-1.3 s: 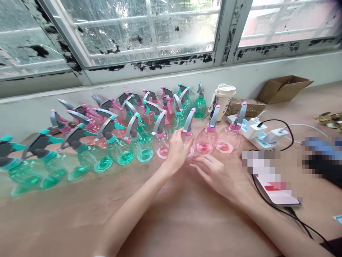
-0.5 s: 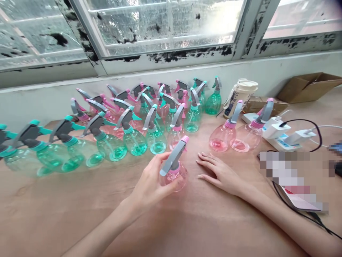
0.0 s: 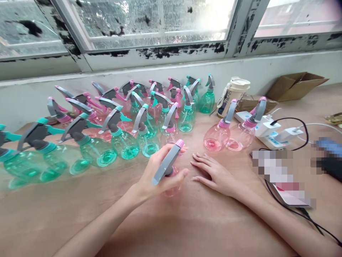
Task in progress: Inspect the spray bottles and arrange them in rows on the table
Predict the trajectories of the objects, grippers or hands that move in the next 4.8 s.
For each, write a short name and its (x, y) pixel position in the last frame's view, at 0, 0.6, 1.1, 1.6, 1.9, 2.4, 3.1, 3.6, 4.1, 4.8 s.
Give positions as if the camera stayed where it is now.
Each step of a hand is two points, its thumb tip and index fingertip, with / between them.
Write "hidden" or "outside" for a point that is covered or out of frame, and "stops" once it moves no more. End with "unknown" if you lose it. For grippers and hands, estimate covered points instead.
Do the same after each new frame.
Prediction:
left hand: (186, 170)/(185, 150) (176, 159)/(174, 164) (175, 161)/(178, 151) (175, 161)/(178, 151) (174, 161)/(178, 151) (175, 158)/(176, 158) (175, 161)/(177, 146) (175, 162)/(177, 148) (176, 157)/(175, 163) (175, 161)/(178, 155)
right hand: (195, 179)/(190, 163) (196, 177)/(190, 163) (197, 177)/(190, 163) (197, 178)/(190, 163) (197, 177)/(190, 163) (197, 178)/(191, 164) (199, 177)/(192, 165) (199, 176)/(192, 166) (199, 177)/(192, 165) (204, 180)/(197, 168)

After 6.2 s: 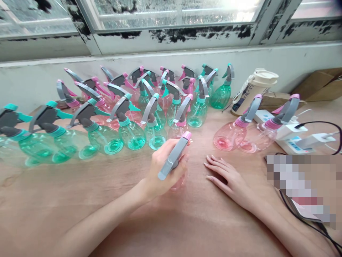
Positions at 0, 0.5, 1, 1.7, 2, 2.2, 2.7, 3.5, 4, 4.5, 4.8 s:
pink spray bottle: (176, 163) (177, 163) (181, 167) (201, 146) (209, 130) (206, 126) stops
pink spray bottle: (233, 130) (233, 130) (233, 130) (233, 130) (233, 130) (233, 130) (233, 130) (233, 128) (210, 167) (191, 167) (179, 167)
left hand: (187, 155)/(190, 148) (186, 155)/(190, 145) (196, 156)/(190, 164) (212, 137)/(213, 127) (225, 119)/(223, 111) (226, 113)/(221, 105) (216, 136)/(202, 110) (260, 135)/(253, 121) (217, 179)/(227, 167) unknown
right hand: (210, 177)/(203, 165) (209, 177)/(203, 165) (209, 176)/(203, 164) (218, 172)/(210, 165) (218, 171)/(211, 164) (218, 171)/(211, 165) (216, 173)/(213, 162) (262, 189)/(259, 171) (234, 184)/(231, 169) (209, 177)/(208, 166) (210, 177)/(208, 165)

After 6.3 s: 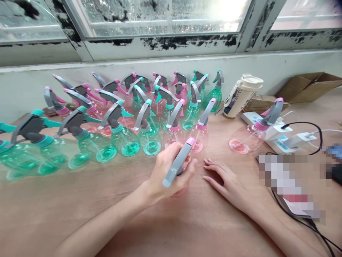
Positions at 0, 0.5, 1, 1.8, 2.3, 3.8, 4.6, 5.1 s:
left hand: (192, 160)/(188, 163) (186, 161)/(190, 146) (187, 161)/(190, 148) (189, 162)/(190, 151) (188, 161)/(190, 151) (187, 159)/(189, 148) (186, 160)/(190, 148) (192, 160)/(189, 162)
right hand: (207, 177)/(204, 169) (209, 176)/(205, 170) (209, 176)/(205, 171) (208, 179)/(204, 170) (205, 183)/(201, 167) (206, 184)/(201, 167) (206, 184)/(201, 166) (205, 187)/(201, 166)

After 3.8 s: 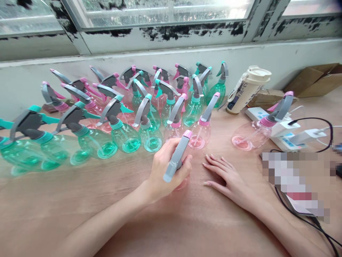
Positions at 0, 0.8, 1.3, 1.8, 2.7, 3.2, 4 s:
pink spray bottle: (180, 165) (179, 165) (180, 167) (180, 165) (179, 165) (179, 162) (231, 160)
left hand: (188, 157)/(191, 145) (188, 157)/(191, 145) (193, 157)/(190, 159) (187, 155)/(190, 145) (188, 156)/(190, 145) (188, 159)/(190, 143) (254, 166)/(247, 140)

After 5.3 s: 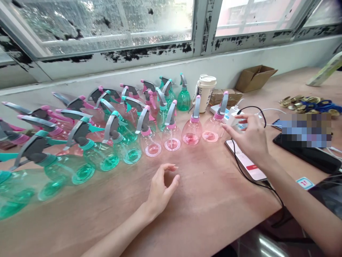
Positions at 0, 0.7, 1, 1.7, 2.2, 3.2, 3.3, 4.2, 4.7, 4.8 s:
pink spray bottle: (214, 124) (217, 134) (196, 161) (109, 204) (90, 210) (98, 194) (96, 196) (98, 194) (97, 195) (96, 195)
left hand: (176, 176)/(174, 170) (177, 177)/(175, 170) (178, 182)/(176, 172) (110, 201)/(103, 178) (90, 201)/(96, 176) (101, 177)/(105, 178) (100, 178)/(104, 181) (103, 184)/(109, 165) (102, 183)/(107, 179) (101, 182)/(105, 184)
right hand: (221, 125)/(231, 117) (214, 135)/(220, 128) (194, 168)/(197, 152) (99, 237)/(99, 211) (146, 192)/(138, 178) (156, 184)/(148, 175) stops

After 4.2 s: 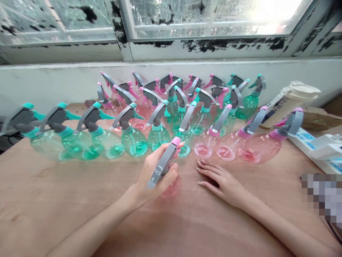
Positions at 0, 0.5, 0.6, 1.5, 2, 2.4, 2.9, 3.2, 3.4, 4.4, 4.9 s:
left hand: (176, 164)/(183, 148) (178, 163)/(180, 161) (178, 162)/(179, 165) (176, 163)/(181, 152) (178, 160)/(178, 162) (176, 162)/(179, 148) stops

